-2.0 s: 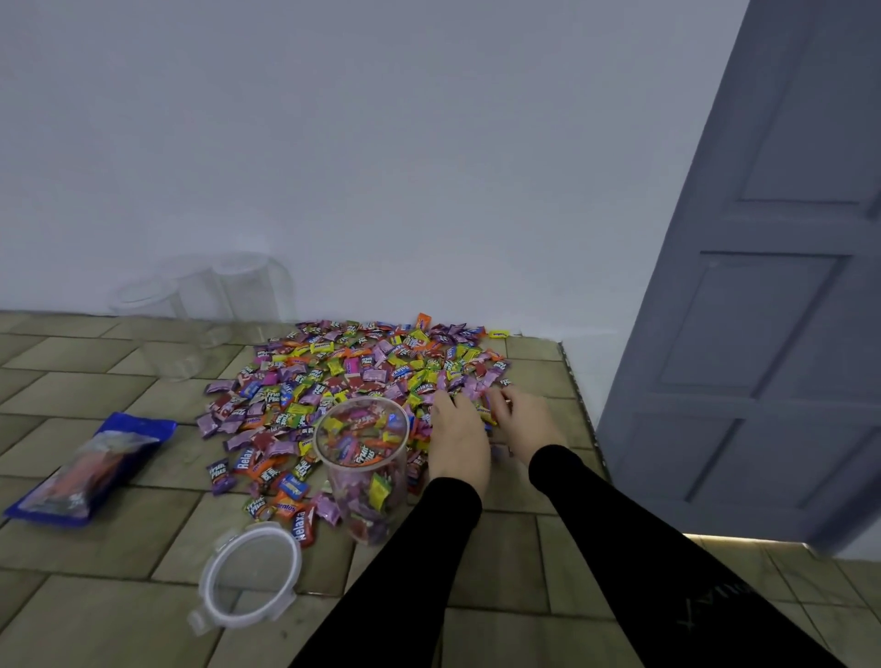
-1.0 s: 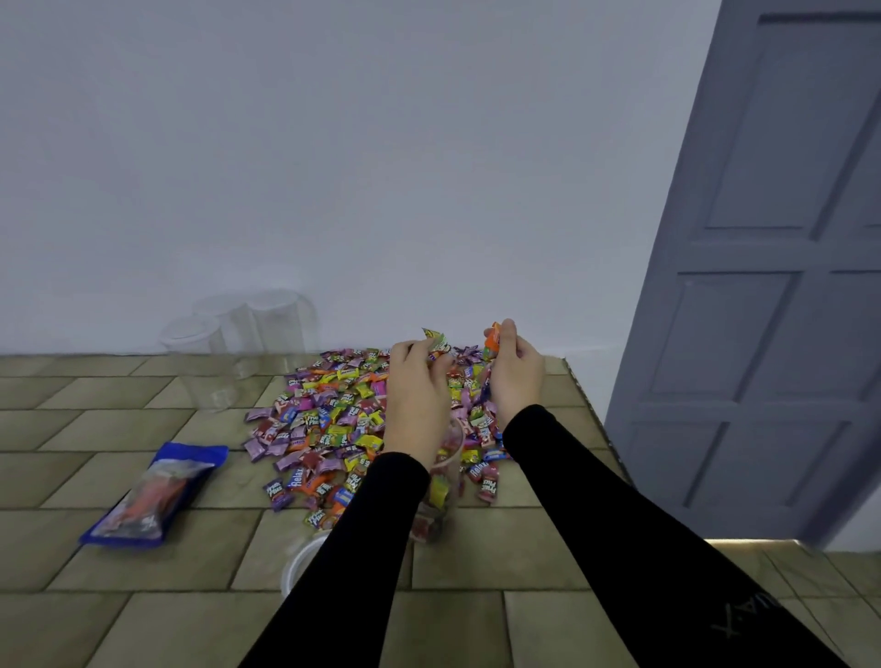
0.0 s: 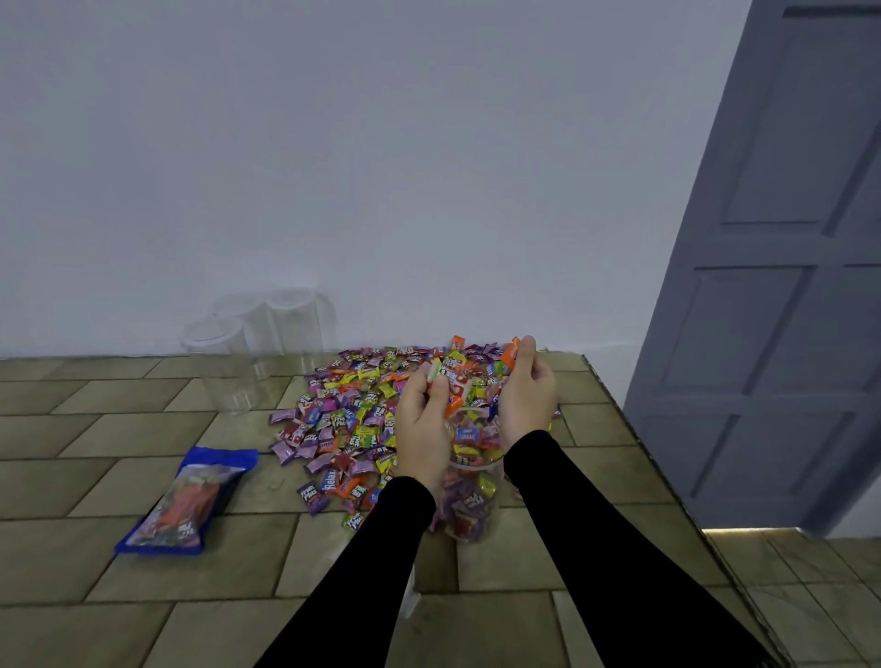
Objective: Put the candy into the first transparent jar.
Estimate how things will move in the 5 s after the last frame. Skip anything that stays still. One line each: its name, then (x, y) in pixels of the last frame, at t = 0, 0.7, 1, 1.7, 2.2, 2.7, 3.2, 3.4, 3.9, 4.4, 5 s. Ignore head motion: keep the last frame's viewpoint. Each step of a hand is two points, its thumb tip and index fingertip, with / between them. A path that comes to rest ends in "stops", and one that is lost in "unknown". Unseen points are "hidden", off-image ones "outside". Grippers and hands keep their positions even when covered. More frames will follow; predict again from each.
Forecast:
handful of candies with orange wrapper: (509, 358) (509, 358) (507, 360) (491, 389) (475, 485) hidden hidden hidden hidden hidden hidden
handful of candies with pink and green wrappers: hidden hidden hidden hidden hidden hidden hidden hidden hidden (500, 424) (514, 410)
handful of candies with lilac wrapper: hidden hidden hidden hidden hidden hidden hidden hidden hidden (524, 421) (545, 413)
left hand: (443, 367)/(442, 358) (452, 394)/(454, 390) (465, 392)/(468, 372) (414, 395)/(484, 417) (420, 396)/(483, 421) (453, 377)/(468, 375) (557, 426)/(548, 407) (547, 454)/(522, 422) (526, 463)/(509, 444) (508, 432)/(504, 423) (528, 432)/(526, 416)
right hand: (531, 336)/(517, 381) (531, 338)/(515, 379) (528, 335)/(508, 377) (495, 366)/(484, 368) (483, 373)/(469, 381) (533, 372)/(517, 384) (558, 416)/(550, 418) (548, 424)/(551, 410) (517, 427)/(523, 399) (519, 422)/(518, 405) (551, 395)/(543, 400)

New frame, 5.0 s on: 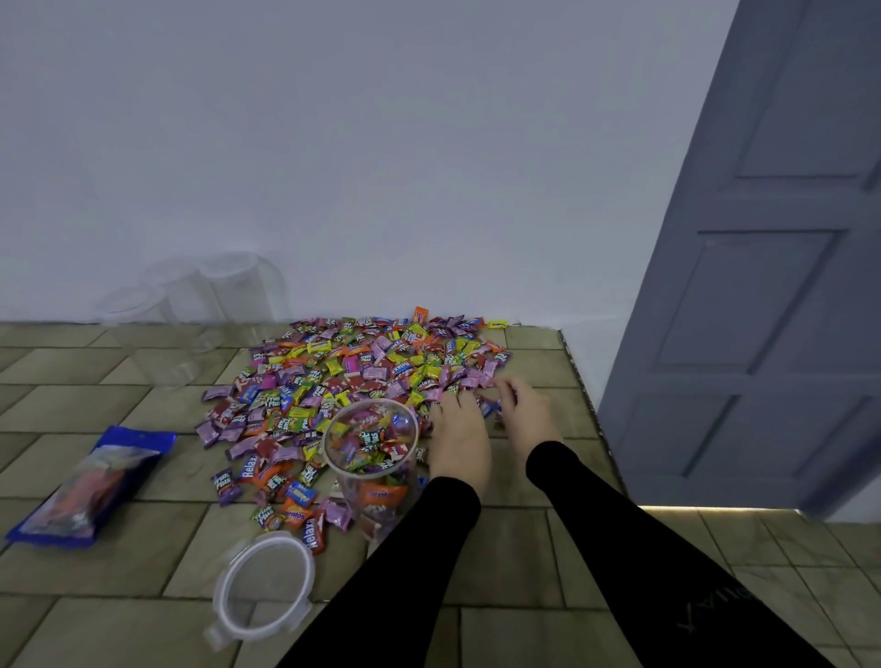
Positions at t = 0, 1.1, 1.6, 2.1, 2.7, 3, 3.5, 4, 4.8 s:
handful of candies with pink and green wrappers: (452, 398) (328, 347) (326, 372) (323, 391) hidden hidden hidden hidden hidden
handful of candies with lilac wrapper: (493, 401) (420, 350) (408, 358) (408, 362) (404, 365) (401, 363) (387, 373) (377, 399) hidden
left hand: (464, 424)/(466, 405) (337, 343)/(340, 323) (339, 364)/(340, 347) (351, 369)/(353, 387) (303, 377)/(364, 389) (314, 388)/(394, 412) (313, 388)/(391, 413) (314, 388)/(390, 415) (324, 390)/(385, 409)
right hand: (499, 381)/(493, 386) (438, 314)/(416, 349) (427, 320)/(405, 349) (428, 322)/(406, 350) (428, 325)/(397, 356) (417, 321)/(394, 361) (385, 335)/(380, 369) (378, 339)/(372, 358) (368, 444)/(371, 456)

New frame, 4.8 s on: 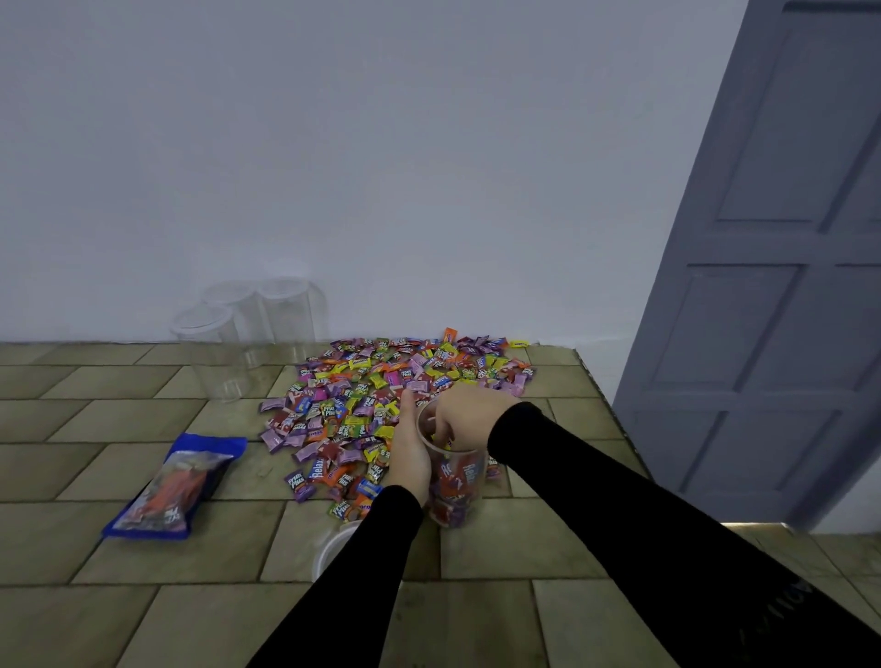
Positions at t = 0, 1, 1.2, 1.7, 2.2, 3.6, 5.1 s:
handful of candies with dark red wrappers: hidden hidden hidden hidden (486, 412) (453, 337) (452, 432)
handful of candies with blue wrapper: hidden hidden hidden hidden (510, 410) (504, 340) (498, 348)
left hand: (408, 390)/(457, 407) (549, 391)/(544, 364) (538, 417)/(515, 386) (507, 430)/(492, 396) (496, 423)/(490, 408) (457, 341)/(456, 328) (436, 392)/(444, 369)
right hand: (444, 438)/(447, 448) (544, 412)/(538, 411) (543, 409)/(548, 402) (517, 411)/(488, 391) (510, 401)/(508, 402) (495, 336)/(502, 352) (493, 340)/(505, 336)

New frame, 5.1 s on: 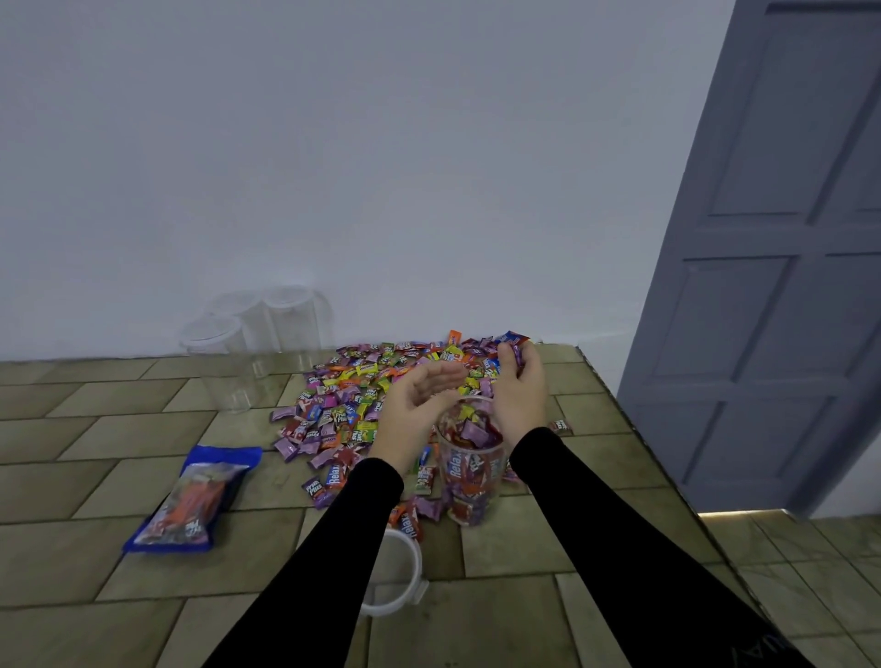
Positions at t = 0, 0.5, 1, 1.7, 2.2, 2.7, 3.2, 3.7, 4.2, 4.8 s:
handful of candies with blue wrapper: (511, 347) (501, 349) (473, 373) hidden hidden hidden hidden hidden hidden hidden
handful of red and purple candies: hidden hidden hidden hidden hidden hidden (498, 336) (480, 347) (473, 350) (466, 343)
handful of red, blue and orange candies: hidden hidden hidden hidden hidden hidden (513, 337) (498, 345) (488, 349) (489, 336)
left hand: (453, 393)/(461, 370) (426, 391)/(486, 417) (430, 386)/(483, 407) (430, 386)/(475, 406) (450, 352)/(467, 356) (527, 336)/(527, 330) (502, 347)/(493, 326) (490, 359)/(479, 334) (477, 359)/(472, 344) (457, 344)/(458, 339)
right hand: (506, 340)/(516, 336) (483, 342)/(486, 345) (470, 379)/(474, 398) (464, 431)/(460, 435) (491, 359)/(487, 358) (550, 368)/(552, 369) (521, 348)/(519, 340) (490, 357)/(496, 336) (491, 359)/(485, 346) (503, 345)/(488, 337)

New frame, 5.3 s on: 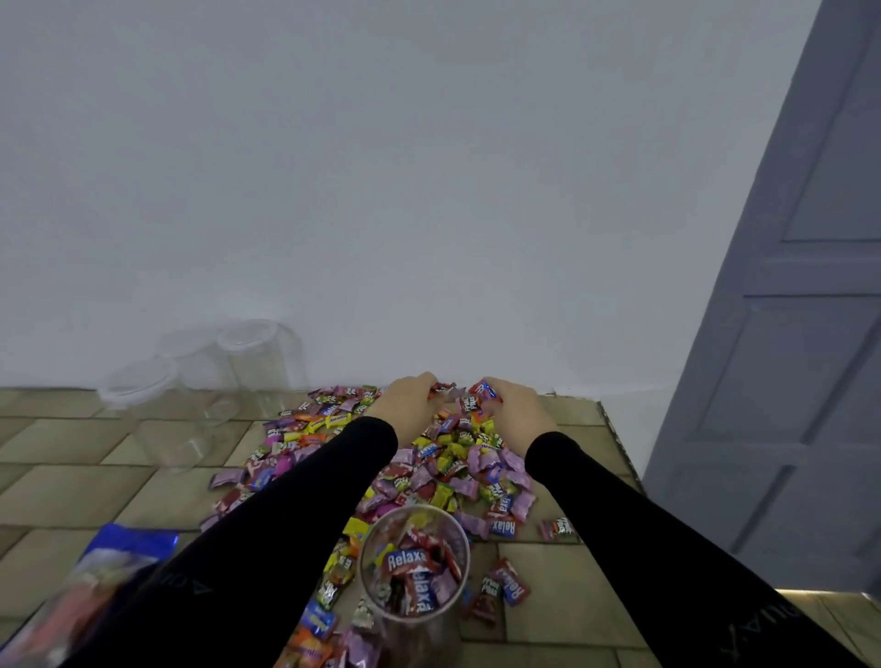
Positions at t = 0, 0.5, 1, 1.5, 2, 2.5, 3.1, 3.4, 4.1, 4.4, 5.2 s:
handful of red and purple candies: (440, 394) (394, 378) (361, 435) (363, 481) (379, 510) (403, 577) hidden hidden hidden hidden hidden
handful of red, blue and orange candies: (480, 397) (462, 387) (467, 414) (464, 435) (463, 436) (464, 437) (451, 443) (421, 475) (395, 539) (398, 555) hidden
left hand: (439, 393)/(432, 394) (400, 382)/(396, 397) (378, 434)/(381, 445) (385, 478)/(377, 439) (408, 497)/(402, 482) (392, 500)/(411, 484) (437, 639)/(423, 526) (433, 621)/(421, 526) (437, 619)/(426, 526) (442, 620)/(429, 530) (368, 636)/(370, 570)
right hand: (494, 403)/(482, 379) (470, 391)/(471, 366) (468, 427)/(481, 405) (456, 444)/(475, 421) (468, 451)/(479, 427) (469, 451)/(485, 427) (449, 454)/(461, 430) (426, 472)/(416, 466) (406, 538)/(399, 528) (370, 533)/(368, 503) (343, 591)/(432, 466)

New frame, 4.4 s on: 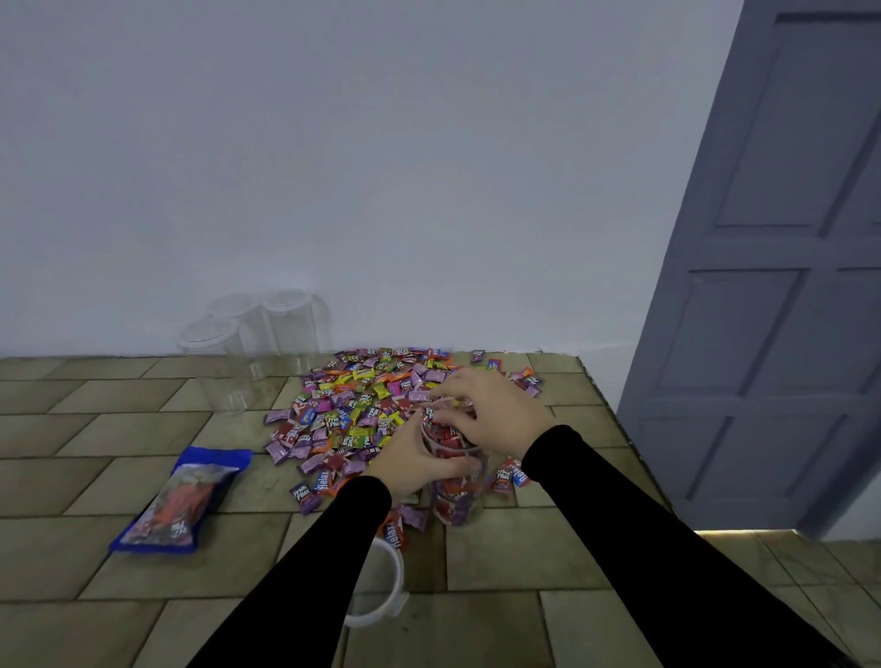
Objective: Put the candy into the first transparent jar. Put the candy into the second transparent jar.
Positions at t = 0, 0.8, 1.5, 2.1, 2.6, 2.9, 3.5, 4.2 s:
open transparent jar with candy: (454, 466) (456, 464) (449, 470) (366, 375) (277, 341) (258, 337) (233, 345) (230, 329)
round clear clip lid: (370, 583) (370, 583) (349, 572) (321, 435) (261, 414) (257, 408) (236, 422) (233, 418)
left hand: (483, 462)/(464, 420) (429, 482)/(422, 450) (350, 531)/(346, 524) (299, 418)/(307, 411) (240, 400)/(255, 392) (238, 392)/(257, 380) (226, 403)/(239, 395) (226, 330)/(226, 343)
right hand: (433, 406)/(425, 394) (420, 439)/(470, 368) (411, 448)/(471, 391) (331, 359)/(378, 311) (257, 333)/(303, 294) (242, 335)/(288, 299) (222, 346)/(264, 311) (297, 331)/(314, 322)

